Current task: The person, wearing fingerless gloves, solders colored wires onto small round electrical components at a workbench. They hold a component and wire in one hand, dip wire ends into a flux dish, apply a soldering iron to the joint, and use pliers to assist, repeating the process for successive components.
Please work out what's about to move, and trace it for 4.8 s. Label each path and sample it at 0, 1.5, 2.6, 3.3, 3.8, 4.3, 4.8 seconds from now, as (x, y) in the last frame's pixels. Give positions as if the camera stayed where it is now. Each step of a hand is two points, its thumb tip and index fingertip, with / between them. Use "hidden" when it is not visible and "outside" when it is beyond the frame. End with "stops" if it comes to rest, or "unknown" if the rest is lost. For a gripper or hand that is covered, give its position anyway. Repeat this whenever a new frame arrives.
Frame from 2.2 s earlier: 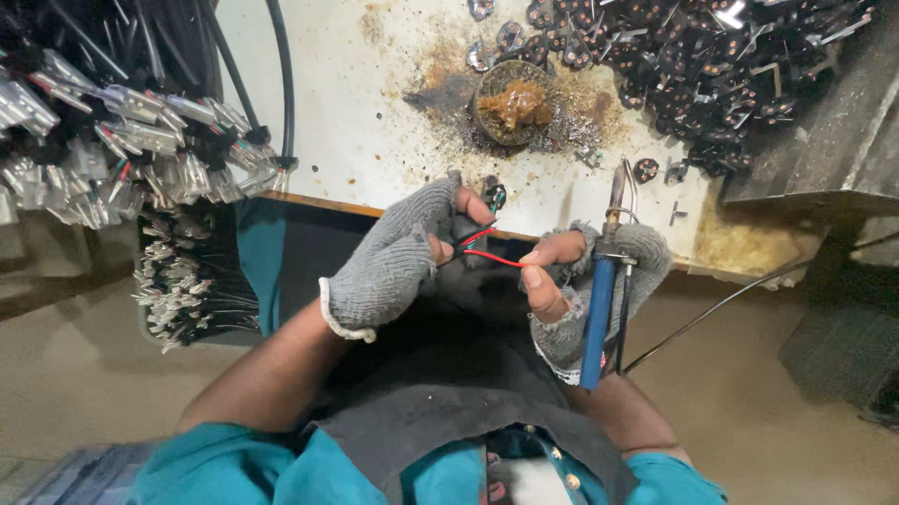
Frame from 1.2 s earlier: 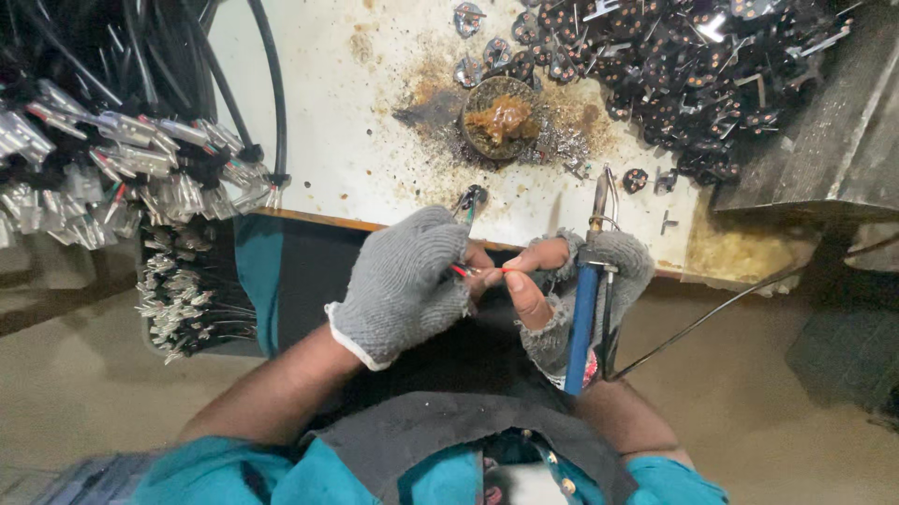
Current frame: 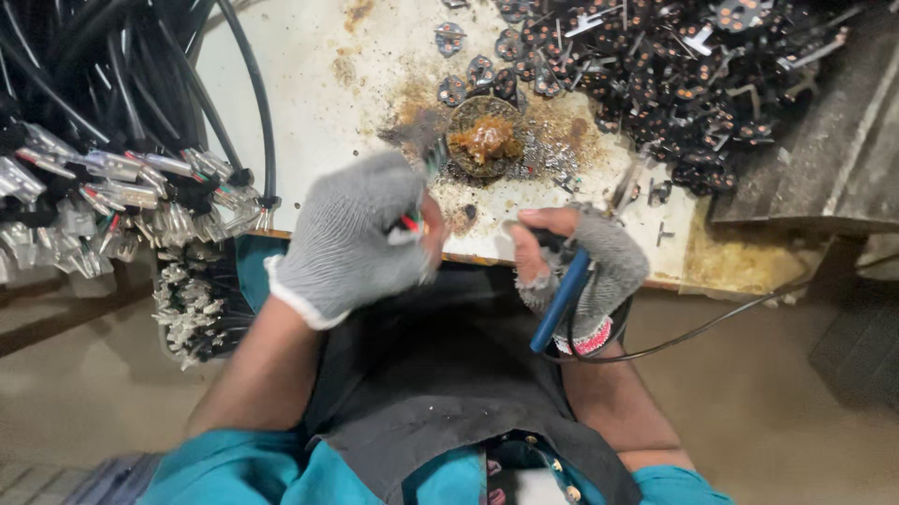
blue-handled soldering iron: (580, 264) (527, 253) (528, 321) (538, 316) (530, 318) (638, 287) (608, 270)
black cable with colored wires and round terminal: (407, 219) (447, 235) (454, 234) (457, 232) (458, 232) (457, 225) (460, 224)
small round black component: (626, 193) (626, 193) (626, 193) (626, 193) (626, 193) (626, 193) (575, 207)
left hand: (434, 219)/(416, 216) (465, 241)/(442, 229) (463, 247)/(452, 223) (459, 243)/(451, 222) (465, 239)/(449, 225) (467, 236)/(450, 219) (467, 229)/(453, 215)
right hand: (516, 226)/(530, 214) (470, 252)/(488, 218) (497, 303)/(502, 294) (509, 296)/(510, 278) (498, 303)/(503, 299) (620, 294)/(654, 226) (554, 235)/(578, 220)

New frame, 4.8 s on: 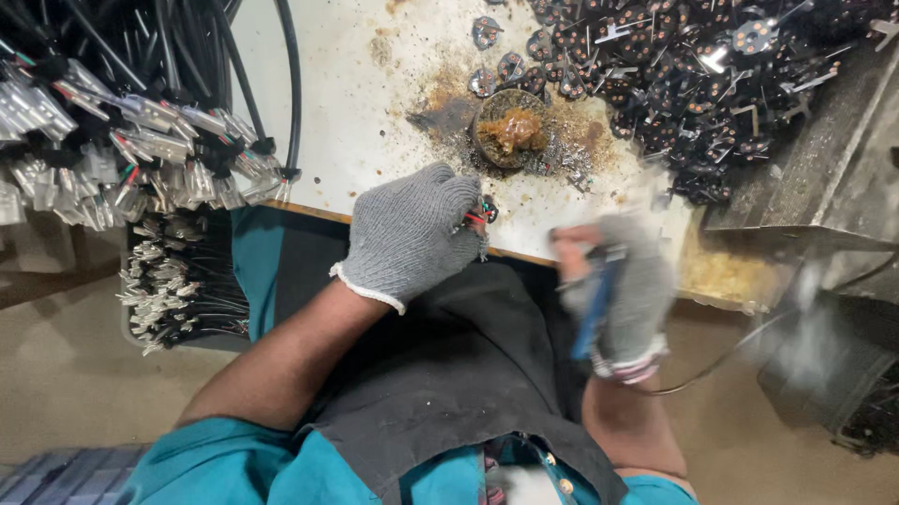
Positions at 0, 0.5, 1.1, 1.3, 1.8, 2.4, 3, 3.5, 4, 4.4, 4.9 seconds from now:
blue-handled soldering iron: (611, 269) (596, 252) (549, 300) (546, 298) (600, 275) (556, 265) (562, 237) (551, 240) (576, 274) (583, 304) (583, 326)
black cable with colored wires and round terminal: (473, 216) (475, 218) (475, 219) (475, 220) (474, 218) (477, 217) (477, 218) (471, 219) (477, 236) (458, 279) (474, 314)
small round black component: (585, 208) (539, 217) (534, 221) (534, 221) (534, 221) (502, 239) (535, 203) stops
left hand: (478, 222)/(467, 207) (477, 230)/(468, 206) (477, 232)/(473, 206) (478, 231)/(471, 206) (476, 230)/(467, 212) (482, 232)/(471, 207) (476, 230)/(470, 207) (470, 223)/(463, 207) (484, 262)/(500, 203) (452, 337)/(513, 218) (480, 355)/(517, 273)
right hand: (560, 234)/(587, 220) (539, 221)/(584, 209) (520, 286)/(527, 265) (518, 284)/(524, 263) (550, 285)/(573, 252) (512, 246)/(515, 239) (534, 222)/(546, 207) (522, 215)/(535, 205) (518, 253)/(528, 224) (490, 298)/(513, 284) (494, 311)/(505, 301)

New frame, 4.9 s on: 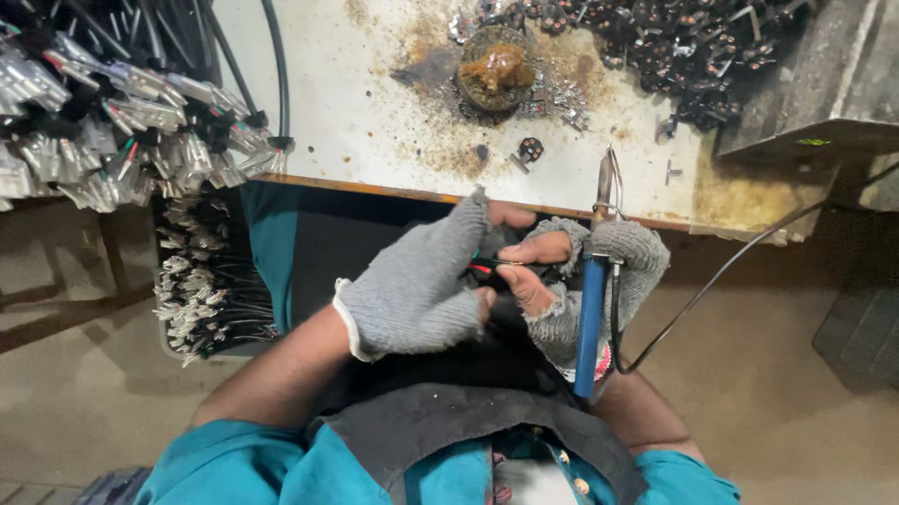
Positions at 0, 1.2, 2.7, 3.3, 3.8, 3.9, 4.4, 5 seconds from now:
blue-handled soldering iron: (597, 269) (597, 253) (567, 192) (567, 242) (557, 273) (556, 274) (546, 289) (548, 295)
black cable with colored wires and round terminal: (480, 267) (463, 248) (431, 104) (473, 189) (477, 199) (478, 199) stops
small round black component: (530, 149) (530, 149) (506, 171) (493, 176) stops
left hand: (489, 301)/(518, 215) (489, 254)/(476, 244) (461, 111)/(441, 106) (480, 204)/(476, 177) (480, 217)/(470, 183) stops
right hand: (503, 266)/(513, 255) (508, 254)/(518, 243) (509, 173)/(523, 166) (524, 263)/(544, 216) (522, 276)/(532, 248) (520, 275)/(531, 249) (522, 265)/(537, 287) (529, 268)/(539, 290)

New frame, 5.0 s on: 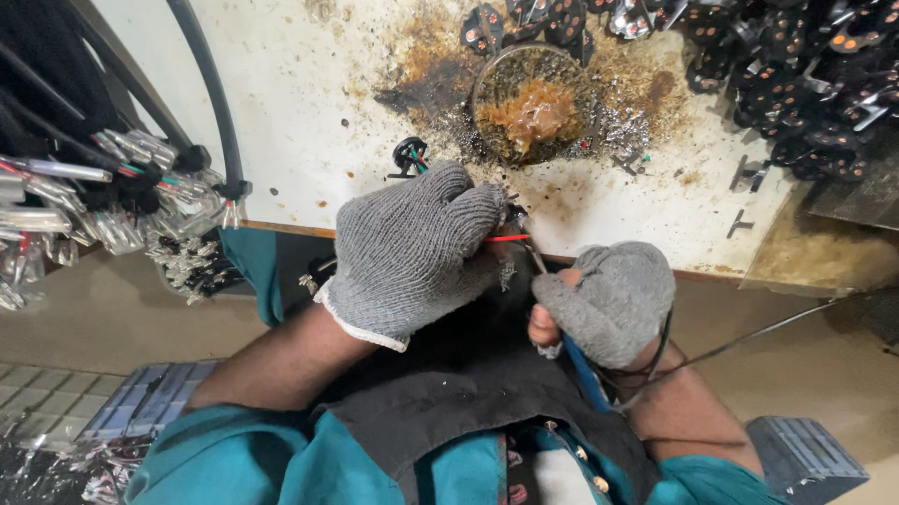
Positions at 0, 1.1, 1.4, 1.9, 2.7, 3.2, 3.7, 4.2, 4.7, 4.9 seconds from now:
blue-handled soldering iron: (560, 320) (634, 259) (619, 252) (619, 265) (616, 295) (618, 288) (702, 261) (674, 258) (667, 259) (666, 258)
black cable with colored wires and round terminal: (499, 237) (501, 221) (503, 227) (502, 233) (496, 258) (489, 250) (401, 113) (416, 106) (412, 105) (407, 110)
small round black component: (514, 216) (515, 209) (512, 209) (522, 225) (533, 249) (524, 210) (430, 45) (450, 31) (450, 34) (443, 45)
left hand: (499, 253)/(487, 221) (497, 242)/(487, 208) (503, 243)/(488, 213) (497, 253)/(498, 232) (480, 281)/(507, 263) (494, 283)/(499, 265) (453, 140)/(421, 143) (452, 126)/(422, 114) (459, 110)/(431, 106) (441, 107)/(415, 114)
right hand: (544, 286)/(551, 309) (595, 223)/(636, 193) (542, 241)/(602, 212) (528, 244)/(540, 235) (520, 272)/(525, 249) (523, 277)/(537, 260) (612, 232)/(696, 223) (578, 214)/(594, 215) (576, 213)/(585, 217) (574, 211)/(587, 210)

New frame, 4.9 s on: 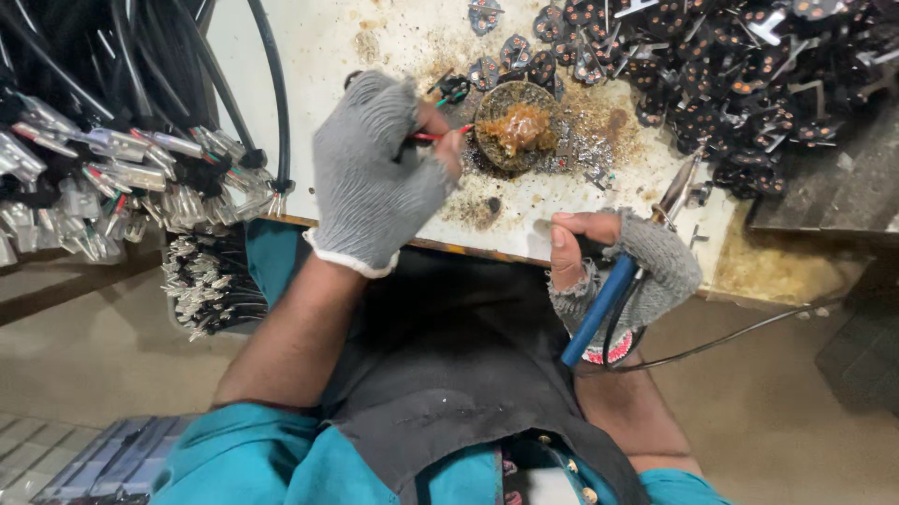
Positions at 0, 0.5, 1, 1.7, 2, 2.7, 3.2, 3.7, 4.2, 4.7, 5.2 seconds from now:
blue-handled soldering iron: (632, 260) (595, 291) (558, 263) (562, 254) (561, 257) (567, 320) (545, 328) (564, 324) (556, 327) (558, 326) (700, 293)
black cable with colored wires and round terminal: (424, 135) (460, 250) (470, 225) (484, 225) stops
small round black component: (454, 88) (514, 242) (506, 218) stops
left hand: (450, 134)/(430, 137) (478, 270)/(463, 264) (484, 243)/(470, 226) (489, 239)/(476, 227) (499, 233)/(484, 224) (494, 239)/(480, 229) (497, 253)/(484, 230) (497, 232)/(484, 226) (494, 246)/(481, 229) (493, 247)/(484, 235) (496, 232)/(485, 226)
right hand: (555, 221)/(566, 221) (496, 271)/(534, 240) (506, 229)/(519, 206) (497, 244)/(518, 217) (498, 246)/(516, 218) (536, 303)/(540, 284) (519, 302)/(534, 334) (534, 307)/(533, 291) (524, 319)/(520, 301) (530, 312)/(525, 297) (646, 272)/(634, 253)

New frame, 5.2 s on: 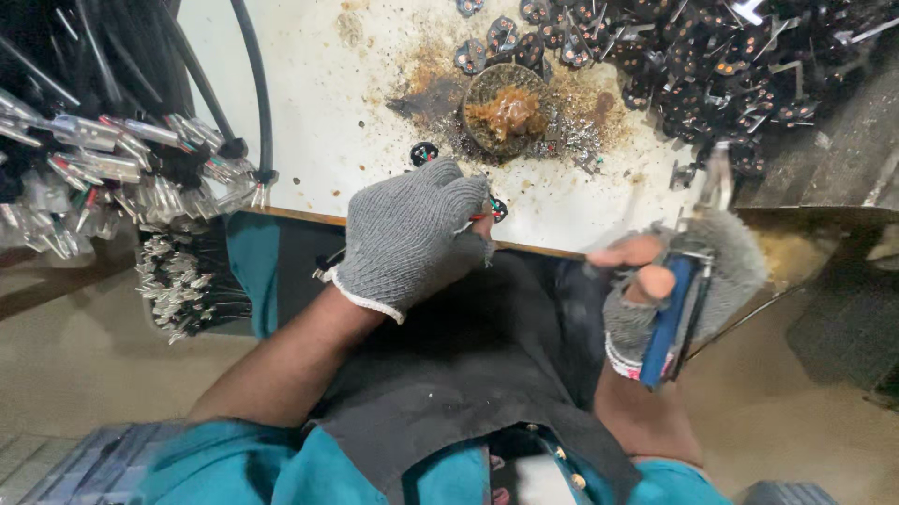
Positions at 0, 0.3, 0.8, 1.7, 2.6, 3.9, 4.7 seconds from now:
blue-handled soldering iron: (684, 274) (757, 223) (636, 228) (572, 221) (614, 251) (574, 259) (563, 267)
small round black component: (497, 210) (499, 208) (499, 207) (495, 208) (504, 230) hidden hidden
small round black component: (683, 175) (683, 175) (560, 219) (537, 187) (536, 197) (530, 204) (530, 204)
left hand: (484, 219)/(473, 213) (487, 214)/(472, 213) (484, 213)/(474, 208) (482, 211)/(476, 202) (485, 242)/(476, 233) unknown
right hand: (632, 255)/(620, 236) (682, 188)/(715, 189) (579, 214)/(638, 191) (536, 198)/(549, 185) (523, 236)/(552, 199) (543, 209)/(543, 197) (515, 231)/(540, 222)

